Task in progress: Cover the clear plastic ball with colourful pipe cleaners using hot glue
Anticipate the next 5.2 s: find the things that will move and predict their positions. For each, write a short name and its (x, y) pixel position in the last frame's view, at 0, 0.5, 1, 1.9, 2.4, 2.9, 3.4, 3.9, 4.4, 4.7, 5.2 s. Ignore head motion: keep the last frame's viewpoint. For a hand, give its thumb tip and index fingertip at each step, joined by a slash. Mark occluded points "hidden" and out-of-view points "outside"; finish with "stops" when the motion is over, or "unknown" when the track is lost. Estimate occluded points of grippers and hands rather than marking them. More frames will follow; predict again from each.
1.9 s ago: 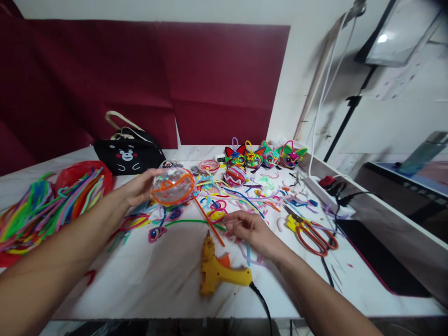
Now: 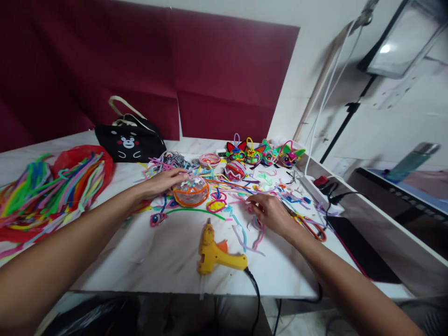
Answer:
blue pipe cleaner: (243, 188) (243, 188) (243, 188) (243, 188) (243, 184) (258, 166) (285, 145) (308, 147) (284, 160) (275, 167) (294, 169)
left hand: (190, 178)/(189, 174) (173, 172)/(177, 178) (189, 220)/(193, 224) (195, 225)/(210, 223) (200, 223)/(208, 222) (201, 224)/(209, 223) (201, 221)/(207, 221) (202, 222)/(207, 221) (203, 215)/(207, 216) (247, 201)/(253, 190) (259, 195)/(258, 202)
right hand: (253, 205)/(246, 204) (257, 204)/(253, 210) (258, 204)/(260, 213) (263, 194)/(259, 193) (246, 187)/(247, 184) (272, 174)/(266, 168) (275, 160)/(283, 163) (291, 153)/(300, 158) (276, 167)/(281, 169) (265, 179)/(269, 182) (276, 180)/(280, 183)

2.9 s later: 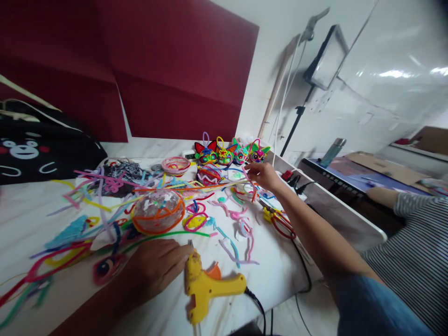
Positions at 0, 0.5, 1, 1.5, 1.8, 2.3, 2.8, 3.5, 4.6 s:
blue pipe cleaner: (238, 170) (265, 148) (288, 149) (275, 165) (275, 176) (290, 173) (293, 178) (269, 179) (262, 170)
left hand: (183, 256)/(194, 251) (184, 253)/(191, 250) (184, 253)/(191, 250) (185, 245)/(191, 245) (240, 215)/(243, 200) (245, 202)/(245, 209) unknown
right hand: (250, 176)/(244, 171) (253, 162)/(260, 164) (269, 154)/(277, 158) (260, 171)/(262, 172) (254, 186)/(256, 187) (264, 185)/(266, 187) (272, 182)/(273, 186) (253, 198)/(250, 202) (254, 188)/(254, 194)

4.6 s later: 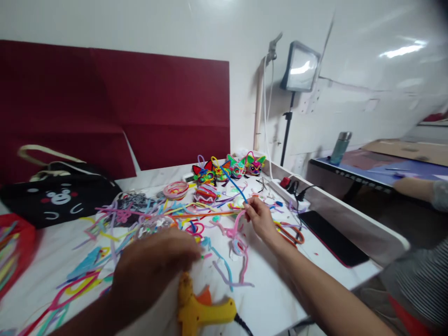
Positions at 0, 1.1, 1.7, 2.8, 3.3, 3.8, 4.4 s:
blue pipe cleaner: (237, 187) (251, 174) (247, 174) (239, 181) (221, 217) (162, 251) (157, 249)
left hand: (194, 254)/(201, 261) (171, 166)/(168, 165) (206, 176)/(204, 171) (205, 156)/(203, 156) (216, 219)/(224, 219) (146, 261)/(147, 262) (139, 260)/(139, 264)
right hand: (242, 203)/(246, 209) (257, 192)/(257, 195) (258, 190)/(255, 194) (251, 194)/(250, 202) (231, 221)/(231, 227) (193, 243)/(192, 249) (190, 239)/(187, 243)

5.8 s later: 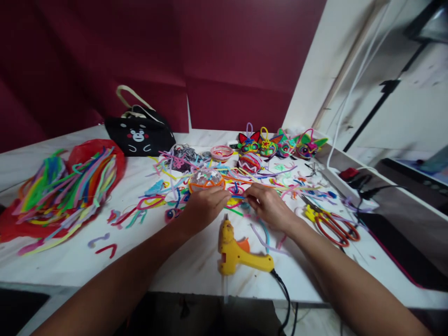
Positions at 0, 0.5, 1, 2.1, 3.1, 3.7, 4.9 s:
blue pipe cleaner: (236, 197) (214, 175) (200, 162) (207, 184) (229, 221) stops
green pipe cleaner: (234, 211) (234, 211) (210, 201) (221, 183) (232, 182) (233, 183) (233, 196)
left hand: (229, 197)/(230, 199) (204, 176)/(205, 177) (191, 167)/(191, 167) (205, 180)/(204, 187) (207, 182)/(210, 172) (217, 192)/(218, 188) (223, 198)/(227, 196)
right hand: (249, 199)/(242, 202) (240, 209)/(239, 211) (243, 206)/(242, 209) (253, 182)/(257, 186) (256, 182)/(258, 187) (249, 187)/(246, 188) (233, 201)/(239, 204)

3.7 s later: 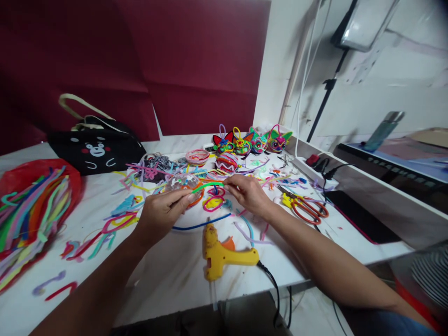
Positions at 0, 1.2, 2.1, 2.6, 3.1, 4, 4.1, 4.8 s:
green pipe cleaner: (207, 185) (209, 198) (211, 200) (208, 198) (210, 205) (216, 217) (216, 217) (212, 205)
left hand: (192, 197)/(194, 194) (200, 202)/(205, 200) (204, 209)/(211, 202) (203, 206)/(206, 200) (204, 208)/(207, 207) (207, 218)/(215, 219) (207, 217)/(214, 219) (201, 204)/(204, 201)
right hand: (226, 186)/(223, 189) (210, 204)/(218, 206) (208, 199)/(217, 200) (210, 199)/(218, 199) (207, 201)/(215, 202) (205, 215)/(214, 214) (204, 215)/(214, 215) (211, 210)/(211, 211)

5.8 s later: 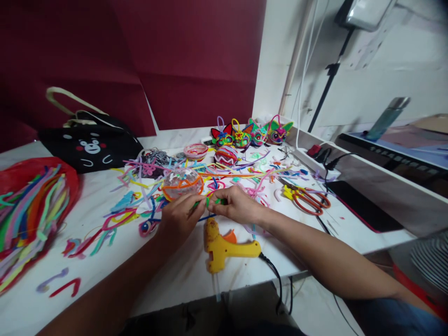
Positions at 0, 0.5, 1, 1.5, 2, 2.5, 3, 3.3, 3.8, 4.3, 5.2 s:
green pipe cleaner: (211, 201) (212, 202) (208, 194) (209, 195) (212, 200) (227, 201) (212, 203) (215, 193) stops
left hand: (204, 200)/(206, 202) (207, 202)/(209, 202) (200, 196)/(201, 195) (204, 201)/(205, 197) (206, 205)/(208, 205) (208, 216)/(215, 219) (204, 202)/(207, 203) (197, 197)/(202, 197) (196, 196)/(202, 198) (197, 198)/(205, 198) (195, 193)/(195, 185)
right hand: (209, 209)/(213, 213) (209, 209)/(214, 213) (214, 202)/(214, 203) (207, 197)/(215, 200) (209, 201)/(215, 203) (209, 217)/(217, 217) (210, 206)/(217, 206) (218, 174)/(216, 190) (225, 172)/(217, 185) (224, 200)/(213, 194) (221, 206)/(218, 196)

